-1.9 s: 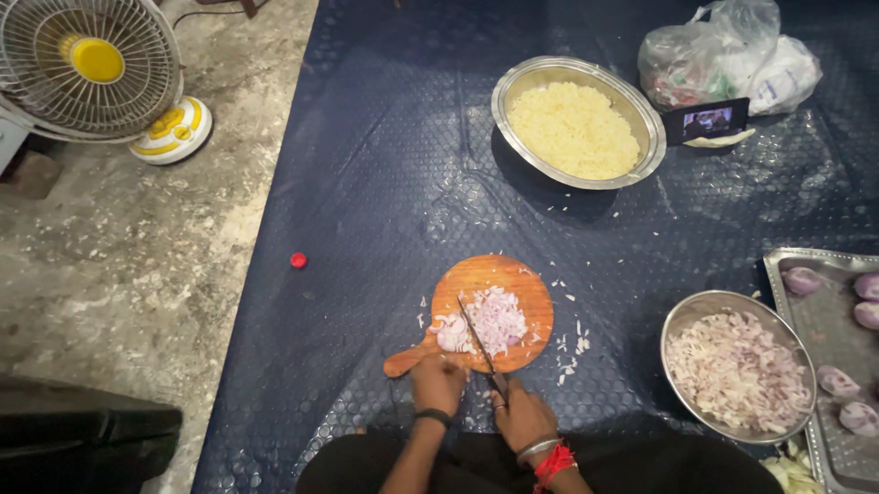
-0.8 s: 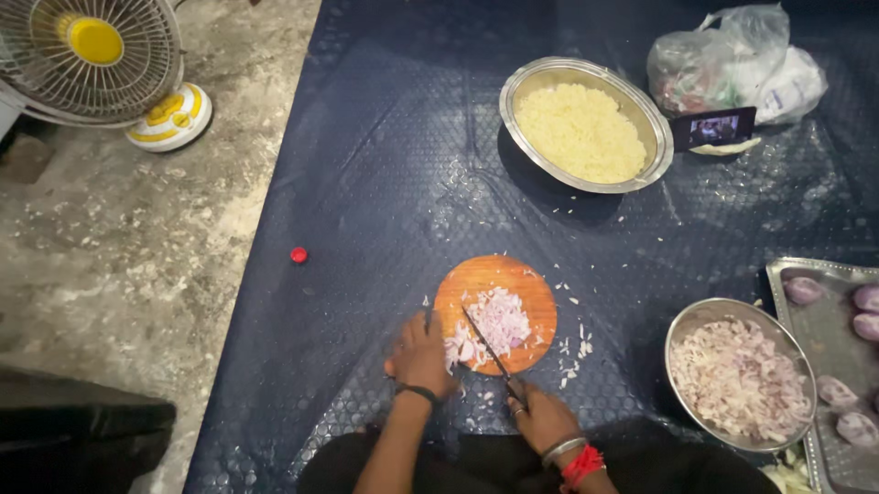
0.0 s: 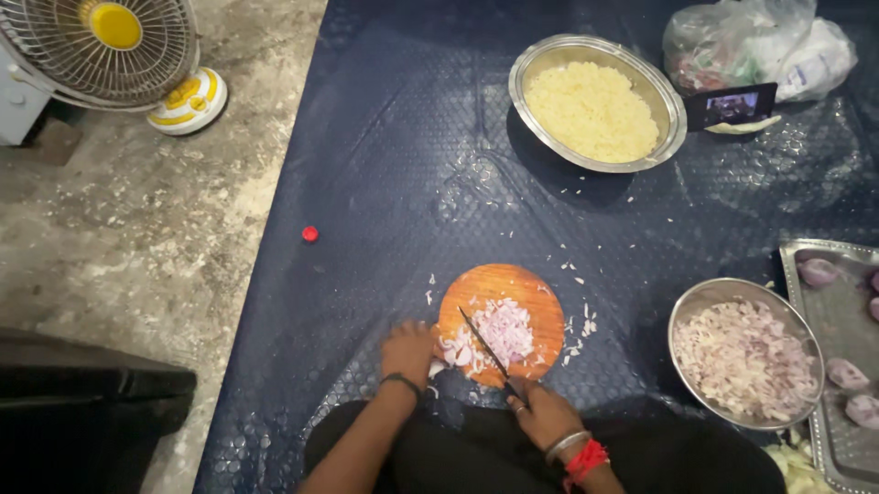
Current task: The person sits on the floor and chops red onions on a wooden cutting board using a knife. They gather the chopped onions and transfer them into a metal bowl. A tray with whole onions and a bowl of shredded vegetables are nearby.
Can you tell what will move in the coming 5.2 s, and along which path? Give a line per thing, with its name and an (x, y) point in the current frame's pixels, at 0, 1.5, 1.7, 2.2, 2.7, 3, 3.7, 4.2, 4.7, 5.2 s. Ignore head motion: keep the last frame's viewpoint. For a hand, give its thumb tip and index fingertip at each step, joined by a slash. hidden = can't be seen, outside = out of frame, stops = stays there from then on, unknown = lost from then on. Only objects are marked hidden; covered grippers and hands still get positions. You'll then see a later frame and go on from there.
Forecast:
left hand: (430, 346)/(421, 335) (439, 377)/(442, 370) (444, 378)/(448, 369) (424, 360)/(431, 317) (425, 356)/(425, 355) (426, 360)/(422, 347) (449, 373)/(442, 372) (445, 374)/(444, 378) (466, 379)/(441, 331) (472, 364)/(460, 327)
right hand: (512, 397)/(516, 381) (512, 397)/(521, 386) (513, 399)/(523, 390) (515, 399)/(525, 391) (513, 405)/(527, 402) (513, 405)/(528, 403) (513, 401)/(517, 387) (510, 403)/(523, 400) (510, 404)/(522, 402) (504, 393)/(513, 383)

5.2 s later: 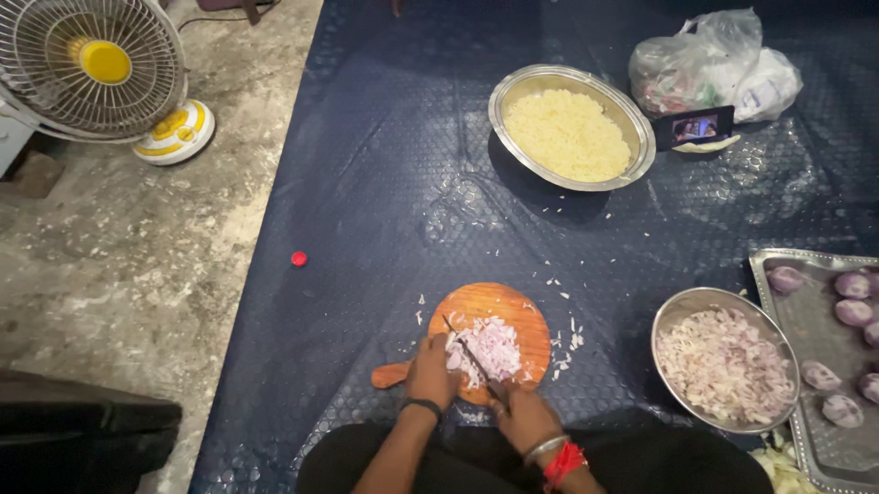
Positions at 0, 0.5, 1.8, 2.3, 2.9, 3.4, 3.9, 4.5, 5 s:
black-handled kitchen knife: (475, 361) (473, 359) (458, 358) (458, 358) (455, 355) (459, 369) (456, 364) (476, 363) (471, 362)
left hand: (461, 377)/(448, 341) (457, 374)/(446, 347) (446, 349)/(447, 354) (450, 349)/(448, 352) (450, 365)/(449, 352) (439, 362)/(449, 360) (443, 361)/(449, 360) (457, 359)/(456, 361) (458, 365)/(460, 363)
right hand: (494, 405)/(501, 394) (491, 407)/(489, 391) (471, 410)/(470, 393) (471, 412)/(476, 391) (467, 400)/(465, 383) (469, 418)/(472, 403) (467, 408)/(467, 394) (487, 408)/(496, 397) (480, 412)/(483, 395)

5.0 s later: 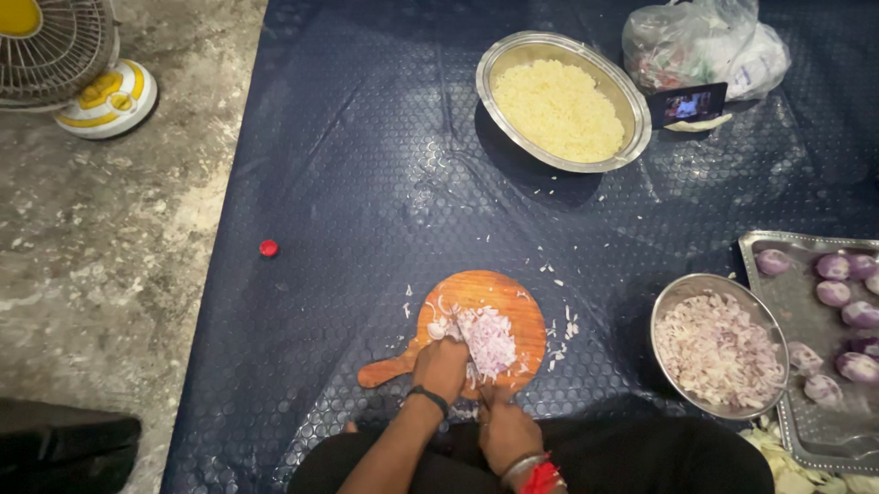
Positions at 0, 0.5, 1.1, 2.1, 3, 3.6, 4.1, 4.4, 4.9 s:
black-handled kitchen knife: (471, 357) (466, 357) (471, 351) (472, 342) (531, 262) (539, 269) (538, 267) (523, 322) (560, 342)
round wooden cutting board with handle: (481, 333) (481, 333) (481, 333) (481, 333) (484, 334) (504, 354) stops
small pile of chopped red onion: (482, 340) (482, 340) (482, 340) (482, 340) (493, 339) (521, 356) (513, 345) (503, 343) (505, 349)
left hand: (456, 360)/(457, 358) (452, 362)/(453, 359) (436, 343)/(434, 345) (452, 361)/(434, 303) (502, 375)/(481, 303) (534, 387)/(508, 317) (509, 374)/(509, 317) (481, 377)/(479, 317) (465, 393)/(468, 332)
right hand: (483, 409)/(484, 391) (476, 405)/(483, 394) (487, 399)/(494, 388) (485, 390)/(498, 388) (537, 309)/(537, 299) (547, 315)/(545, 307) (539, 309)/(539, 308) (530, 365)/(538, 354) (567, 382)/(574, 366)

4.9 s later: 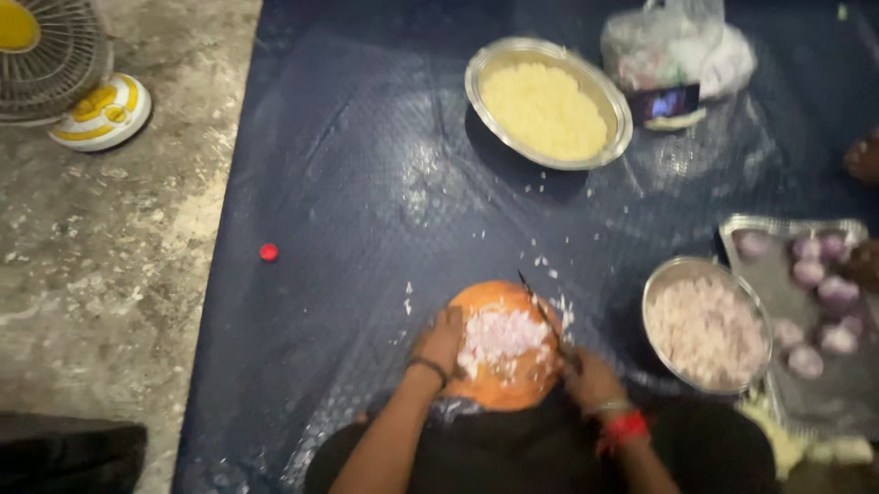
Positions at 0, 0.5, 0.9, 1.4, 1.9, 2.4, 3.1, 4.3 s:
black-handled kitchen knife: (547, 321) (528, 318) (530, 320) (532, 321) (537, 336) (526, 321) (521, 334) (529, 323)
left hand: (460, 375)/(459, 317) (451, 364)/(457, 306) (456, 369)/(461, 325) (464, 360)/(466, 325) (468, 354)/(469, 314) (466, 351)/(468, 311) (467, 347)/(466, 308) (469, 355)/(447, 289)
right hand: (555, 358)/(561, 342) (543, 357)/(544, 340) (546, 363)/(556, 351) (556, 364)/(554, 352) (554, 372)/(554, 363) (553, 366)/(549, 354) (554, 374)/(547, 367) (566, 359)/(555, 347)

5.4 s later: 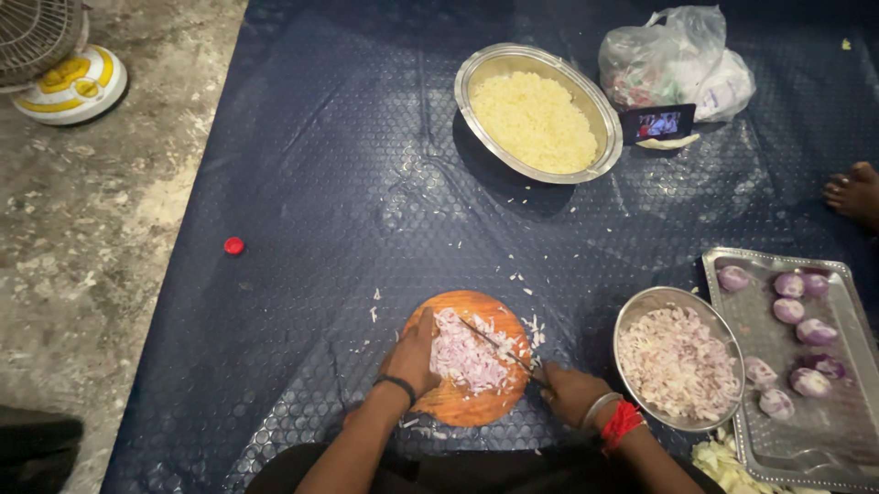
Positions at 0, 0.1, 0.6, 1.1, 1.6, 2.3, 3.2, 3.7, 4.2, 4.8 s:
left hand: (436, 381)/(425, 306) (435, 381)/(426, 310) (434, 386)/(443, 318) (449, 383)/(437, 304) (442, 399)/(448, 336) (420, 362)/(427, 331) (420, 365)/(426, 333) stops
right hand: (545, 393)/(548, 377) (543, 391)/(545, 377) (525, 402)/(530, 394) (533, 387)/(528, 370) (520, 405)/(520, 387) (528, 408)/(536, 397) (520, 414)/(522, 397) (513, 405)/(513, 390) (520, 407)/(515, 386) (502, 413)/(501, 384)

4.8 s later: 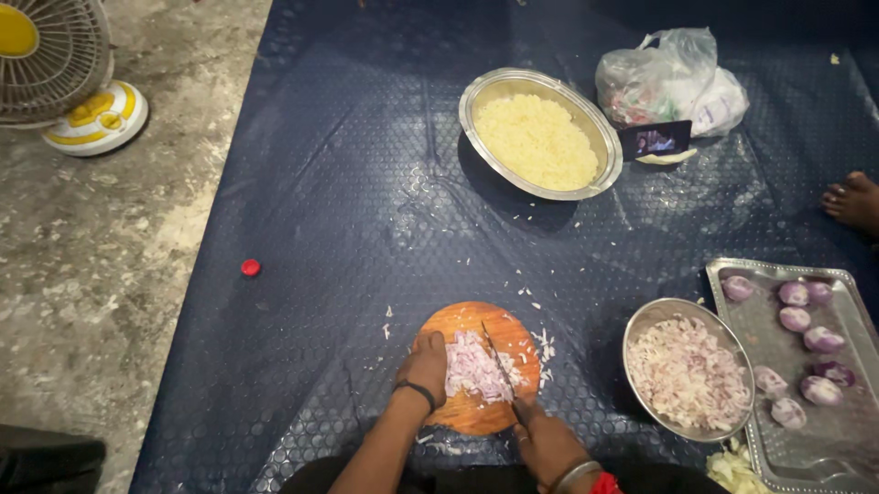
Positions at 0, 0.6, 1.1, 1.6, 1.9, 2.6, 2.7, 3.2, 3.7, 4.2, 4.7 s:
black-handled kitchen knife: (504, 375) (499, 381) (490, 369) (486, 374) (486, 370) (480, 371) (481, 387) (484, 379) (482, 379) (482, 381) (480, 373)
left hand: (434, 383)/(437, 345) (434, 379)/(440, 343) (430, 372)/(436, 340) (430, 373)/(436, 343) (432, 375)/(437, 344) (438, 390)/(436, 344) (437, 385)/(439, 341) (466, 404)/(439, 343) (470, 394)/(439, 339) (460, 397)/(438, 344) (438, 386)/(440, 339)
right hand: (516, 425)/(514, 397) (506, 441)/(509, 413) (500, 425)/(499, 408) (493, 434)/(495, 407) (496, 423)/(494, 402) (485, 426)/(494, 418) (483, 448)/(488, 415) (487, 435)/(492, 409) (491, 434)/(504, 430) (488, 443)/(504, 435) (486, 433)/(490, 404)

